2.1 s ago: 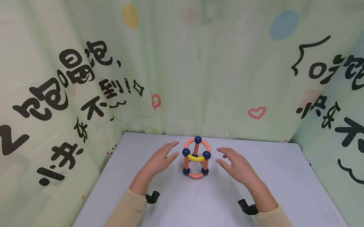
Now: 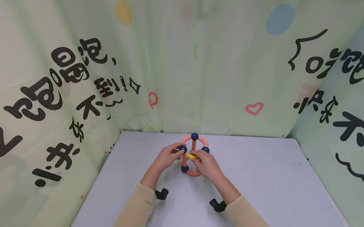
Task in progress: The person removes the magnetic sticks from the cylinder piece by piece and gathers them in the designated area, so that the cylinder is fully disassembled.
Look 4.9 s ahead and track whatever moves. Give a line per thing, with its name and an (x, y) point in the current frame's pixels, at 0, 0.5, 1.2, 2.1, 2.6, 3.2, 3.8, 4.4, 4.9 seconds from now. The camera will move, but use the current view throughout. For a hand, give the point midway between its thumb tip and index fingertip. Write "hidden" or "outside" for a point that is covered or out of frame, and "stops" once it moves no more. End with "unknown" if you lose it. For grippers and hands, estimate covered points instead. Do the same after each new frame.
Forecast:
yellow curved magnetic stick: (194, 157) (194, 157) (195, 157) (195, 157) (196, 156) (197, 157) (196, 159) (176, 147) (165, 151)
left hand: (191, 147) (191, 147) (191, 146) (195, 148) (202, 156) (204, 158) (203, 159) (183, 147) (173, 151)
right hand: (195, 156) (195, 156) (211, 144) (208, 148) stops

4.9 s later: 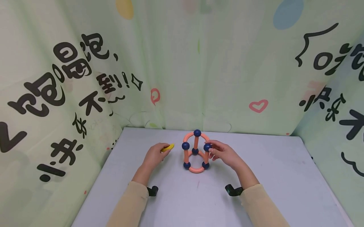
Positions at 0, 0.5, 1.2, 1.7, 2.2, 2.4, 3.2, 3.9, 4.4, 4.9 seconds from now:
yellow curved magnetic stick: (168, 148) (164, 153) (163, 153) (162, 153) (159, 153) stops
dark blue magnetic ball: (208, 147) (208, 147) (208, 147) (208, 147) (208, 147) (208, 147) (207, 147) (204, 150) (200, 153) (201, 154)
pink straight magnetic stick: (206, 157) (206, 157) (206, 157) (206, 157) (206, 157) (206, 157) (206, 157) (204, 160) (201, 162) (201, 163)
left hand: (175, 148) (171, 151) (170, 151) (181, 138) (189, 133) (192, 135) (193, 143) (193, 142) stops
right hand: (211, 145) (211, 145) (211, 145) (210, 145) (211, 145) (211, 144) (211, 145) (208, 149) (207, 153) (207, 154)

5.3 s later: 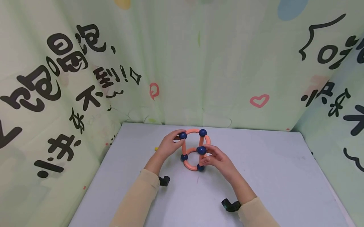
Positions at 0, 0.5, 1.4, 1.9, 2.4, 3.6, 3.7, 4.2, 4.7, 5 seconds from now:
left hand: (191, 135) (190, 135) (190, 135) (191, 134) (193, 136) (208, 152) stops
right hand: (209, 150) (218, 134) (206, 130) (208, 131) (209, 131) (212, 138) stops

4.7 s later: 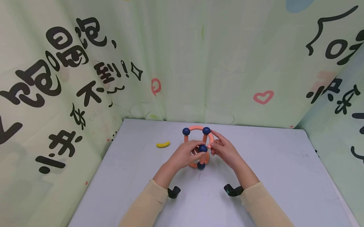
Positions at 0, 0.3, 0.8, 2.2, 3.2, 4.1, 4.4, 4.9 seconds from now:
right hand: (214, 136) (214, 136) (214, 138) (209, 128) (209, 129) unknown

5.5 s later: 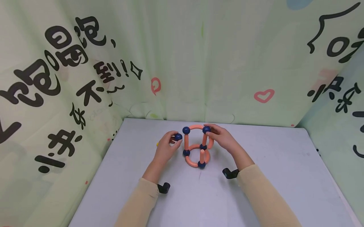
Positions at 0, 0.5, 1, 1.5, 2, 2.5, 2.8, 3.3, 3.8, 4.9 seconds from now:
dark blue magnetic ball: (178, 137) (161, 141) (153, 141) stops
left hand: (185, 136) (168, 140) (160, 139) (160, 139) (163, 137) (184, 140) (198, 147) (208, 154) (209, 158) (206, 159)

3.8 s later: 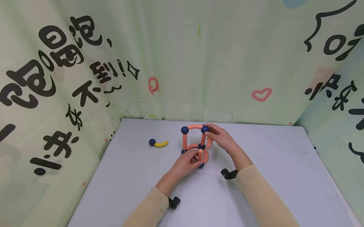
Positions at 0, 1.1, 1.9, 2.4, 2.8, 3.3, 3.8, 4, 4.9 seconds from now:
pink straight magnetic stick: (201, 156) (198, 155) (169, 145) (165, 149) stops
left hand: (208, 158) (205, 159) (175, 149) (169, 151) (167, 151) (167, 150) (195, 161) (202, 163) (207, 163)

